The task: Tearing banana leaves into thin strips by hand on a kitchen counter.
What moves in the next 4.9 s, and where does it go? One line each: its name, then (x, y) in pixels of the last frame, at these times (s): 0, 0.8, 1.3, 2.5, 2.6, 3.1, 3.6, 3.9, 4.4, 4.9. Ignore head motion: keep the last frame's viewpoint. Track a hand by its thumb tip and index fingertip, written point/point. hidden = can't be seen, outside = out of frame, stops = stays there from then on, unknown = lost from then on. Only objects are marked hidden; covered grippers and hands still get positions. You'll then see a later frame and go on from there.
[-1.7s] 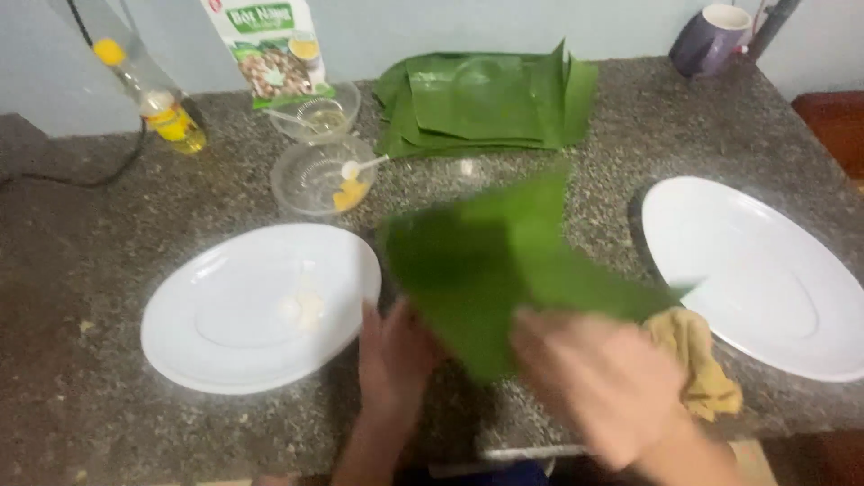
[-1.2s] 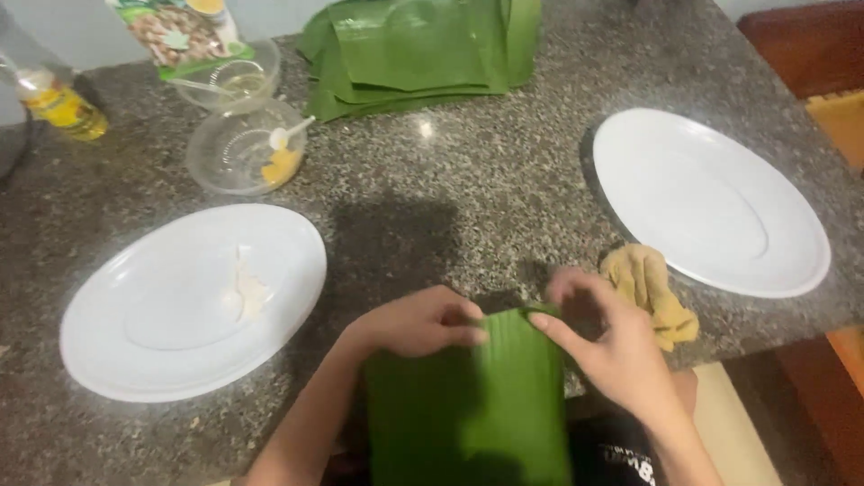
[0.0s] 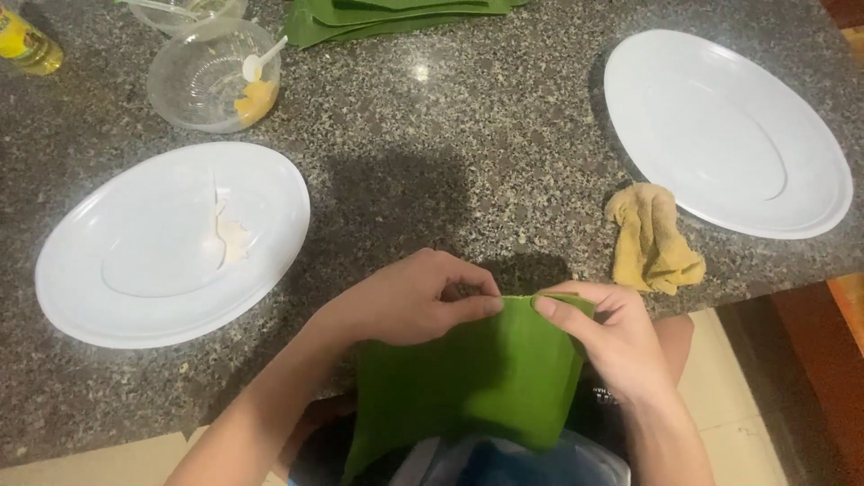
large banana leaf sheet: (470, 375) (506, 348) (519, 351) (526, 358) (523, 361) (509, 370) (517, 370) (515, 364) (513, 362) (509, 356)
left hand: (501, 306)/(497, 324) (449, 291)/(468, 286) (455, 302)/(476, 284) (543, 286)/(542, 304) (544, 290)/(545, 304) (542, 288)/(542, 303) (559, 287)/(553, 297) (550, 280)/(551, 289) (548, 281)/(550, 284) (540, 281)/(553, 280)
right hand: (538, 303)/(527, 309) (585, 266)/(578, 274) (607, 266)/(601, 275) (569, 289)/(569, 291) (570, 291)/(560, 299) (595, 294)/(582, 320) (613, 289)/(572, 286) (618, 279)/(568, 288) (617, 268)/(568, 298) (554, 291)/(545, 285)

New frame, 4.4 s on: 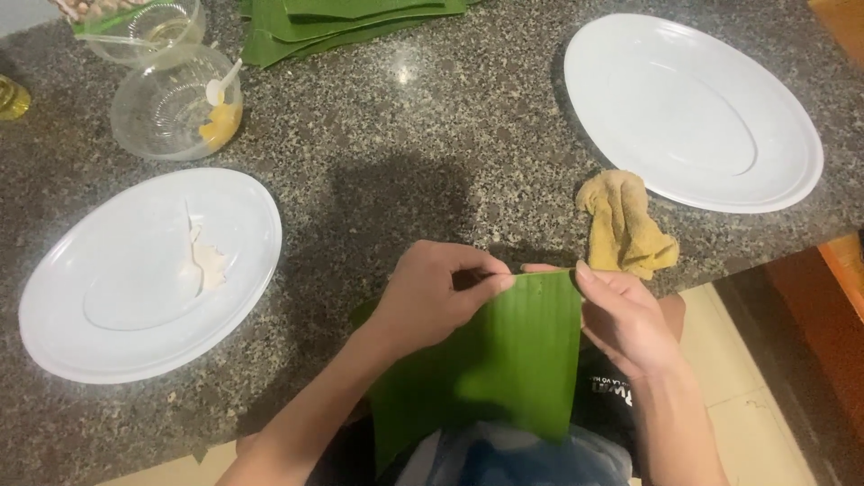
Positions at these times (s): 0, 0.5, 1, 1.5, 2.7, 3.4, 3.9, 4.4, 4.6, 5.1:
large banana leaf sheet: (481, 362) (479, 356) (481, 358) (477, 364) (472, 372) (473, 368) (473, 352) (390, 289) (369, 299) (395, 344)
banana leaf strip: hidden hidden hidden hidden hidden hidden hidden (501, 272) (488, 291) (505, 252)
left hand: (508, 278)/(511, 280) (502, 278)/(515, 275) (498, 282)/(512, 281) (503, 283)/(515, 286) (501, 289)/(511, 293) (505, 290)/(512, 295) (492, 260)/(498, 268) (395, 146)/(406, 174) (385, 160)/(390, 180) (408, 205)/(404, 219)
right hand: (575, 259)/(532, 293) (519, 286)/(511, 281) (526, 288)/(518, 289) (531, 287)/(517, 288) (533, 292)/(516, 298) (527, 292)/(514, 290) (522, 293)/(514, 294) (507, 362)/(524, 370) (533, 375)/(518, 367) (559, 311)/(542, 347)

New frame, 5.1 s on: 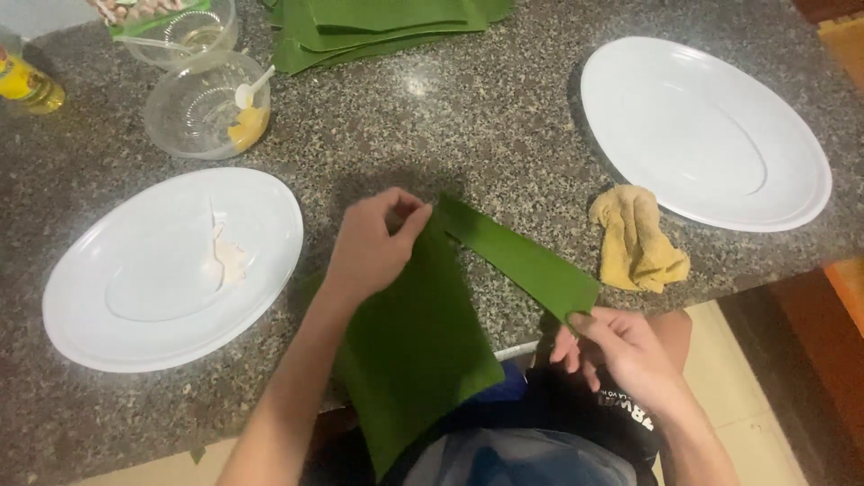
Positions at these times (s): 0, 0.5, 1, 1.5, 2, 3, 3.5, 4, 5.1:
large banana leaf sheet: (412, 344) (438, 338) (449, 289) (450, 264) (449, 266) (436, 257) (439, 255) stops
banana leaf strip: (521, 259) (598, 153) outside outside outside outside outside outside outside
left hand: (430, 209)/(425, 223) (395, 218)/(402, 229) (376, 208)/(384, 217) (373, 209)/(381, 223) (376, 214)/(383, 223) (372, 219)/(376, 232) (371, 214)/(377, 227) (372, 218)/(376, 233) (371, 208)/(379, 224)
right hand: (573, 319)/(555, 354) (697, 115)/(681, 152) outside outside outside outside outside outside outside

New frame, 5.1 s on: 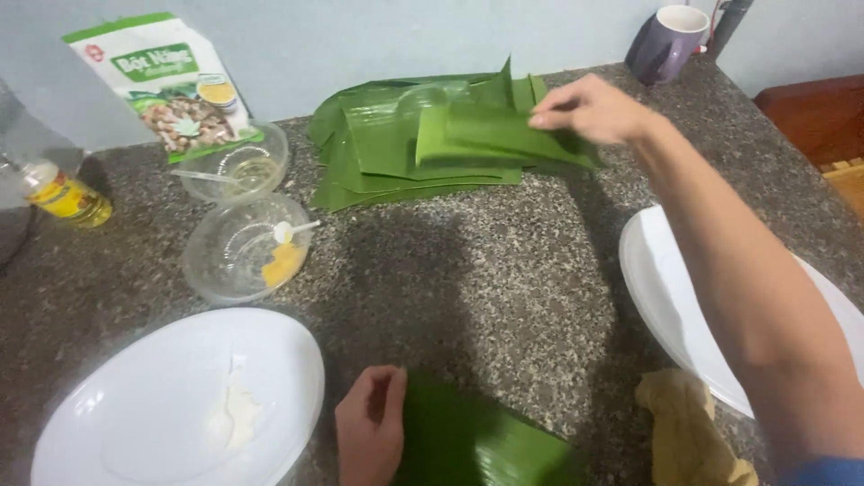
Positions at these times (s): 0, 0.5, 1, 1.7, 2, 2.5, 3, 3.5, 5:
large banana leaf sheet: (475, 440) (469, 453) (470, 461) outside outside outside outside outside outside
banana leaf strip: (506, 138) (440, 208) (427, 225) (442, 223) stops
left hand: (398, 373)/(405, 388) (400, 374)/(406, 387) (399, 378)/(407, 389) (402, 380)/(410, 385) (455, 450)/(445, 405) outside outside outside outside
right hand: (536, 120)/(527, 123) (446, 194)/(442, 188) (416, 230)/(424, 189) (407, 428)/(428, 399) (489, 468)/(497, 482) outside outside outside outside

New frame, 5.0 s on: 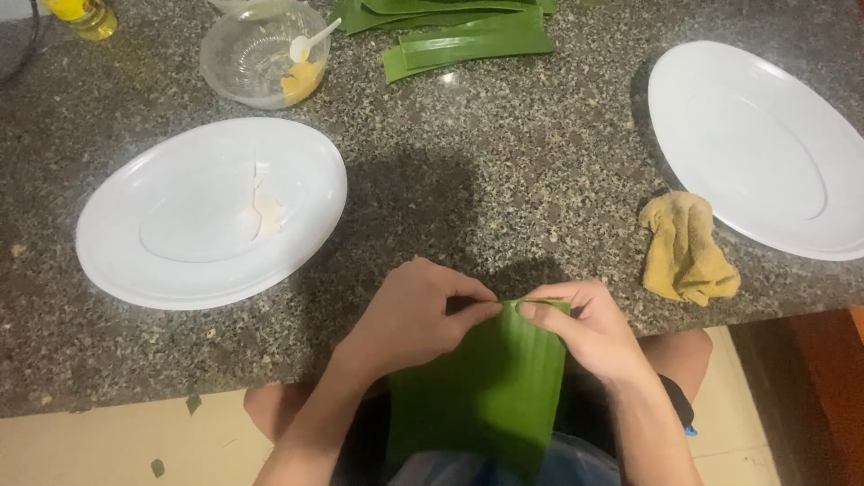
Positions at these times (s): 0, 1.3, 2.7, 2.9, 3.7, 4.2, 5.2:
large banana leaf sheet: (478, 386) (473, 328) (354, 340) (337, 325) (388, 263) (390, 261) (443, 318)
banana leaf strip: hidden (534, 290) (612, 211) (641, 103) (462, 45) (473, 38) (482, 52)
left hand: (493, 304)/(502, 308) (476, 238)/(482, 248) (413, 217)/(408, 246) (414, 219)/(406, 251) (420, 221)/(413, 246) (423, 216)/(414, 244) (469, 238)/(466, 250)
right hand: (520, 308)/(510, 320) (515, 335)/(511, 346) (724, 102)/(698, 123) outside (398, 78)/(402, 20) (399, 78)/(376, 50) (515, 221)/(552, 256)

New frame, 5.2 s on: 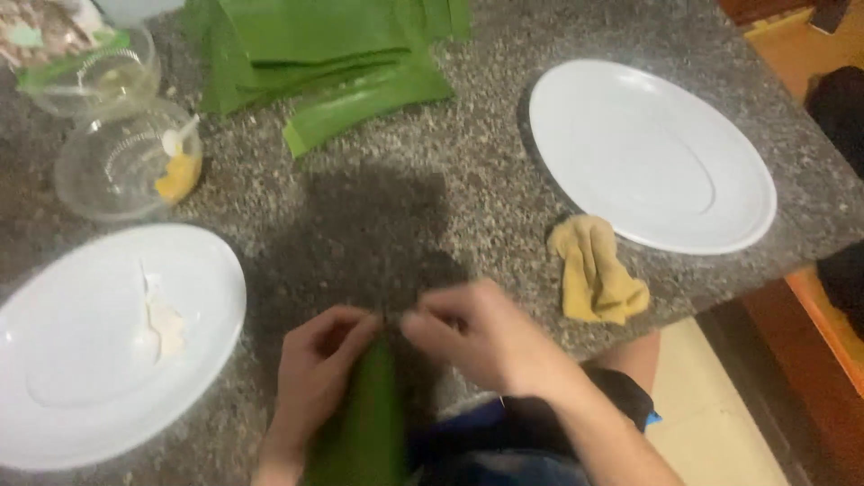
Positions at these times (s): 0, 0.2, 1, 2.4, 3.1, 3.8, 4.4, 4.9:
large banana leaf sheet: (362, 421) (438, 432) (496, 457) (488, 468) (477, 388) (476, 396) (478, 383) (486, 384)
left hand: (375, 326)/(377, 336) (441, 335)/(436, 332) (471, 390)/(472, 389) (472, 399)/(474, 396) (434, 310)/(433, 311) (439, 315)/(439, 321) (485, 390)/(464, 356) (491, 393)/(472, 358)
right hand: (399, 321)/(444, 349) (432, 405)/(483, 405) (517, 397)/(517, 413) (512, 380)/(507, 375) (515, 416)/(501, 406) (508, 417)/(498, 413) (509, 411)/(509, 423) (514, 412)/(519, 426)

